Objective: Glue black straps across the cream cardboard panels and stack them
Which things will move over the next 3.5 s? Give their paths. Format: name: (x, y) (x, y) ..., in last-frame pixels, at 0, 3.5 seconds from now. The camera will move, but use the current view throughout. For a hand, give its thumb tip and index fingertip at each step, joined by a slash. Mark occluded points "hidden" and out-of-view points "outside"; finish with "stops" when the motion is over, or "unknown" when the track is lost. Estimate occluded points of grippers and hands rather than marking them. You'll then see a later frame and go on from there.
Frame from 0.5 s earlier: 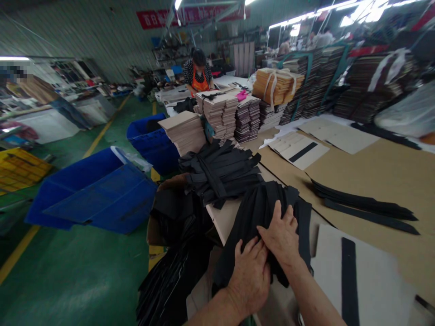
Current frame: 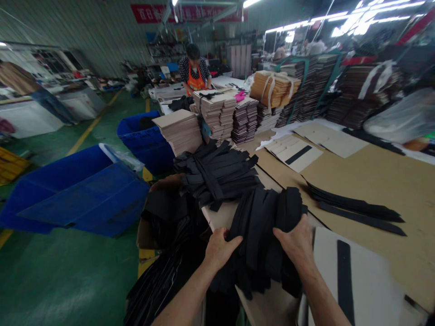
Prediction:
bundle of black straps: (264, 235) (250, 245)
left hand: (240, 238)/(231, 236) (245, 230)/(235, 220)
right hand: (277, 226)/(303, 215) (268, 229)/(265, 225)

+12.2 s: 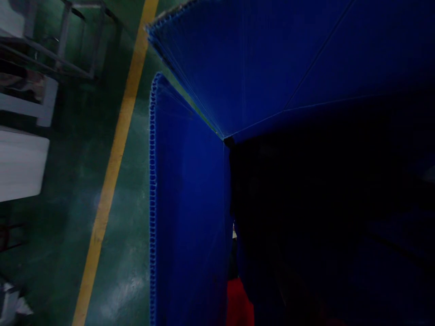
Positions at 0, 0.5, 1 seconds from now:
bundle of black straps: (313, 190) (318, 194) (331, 202)

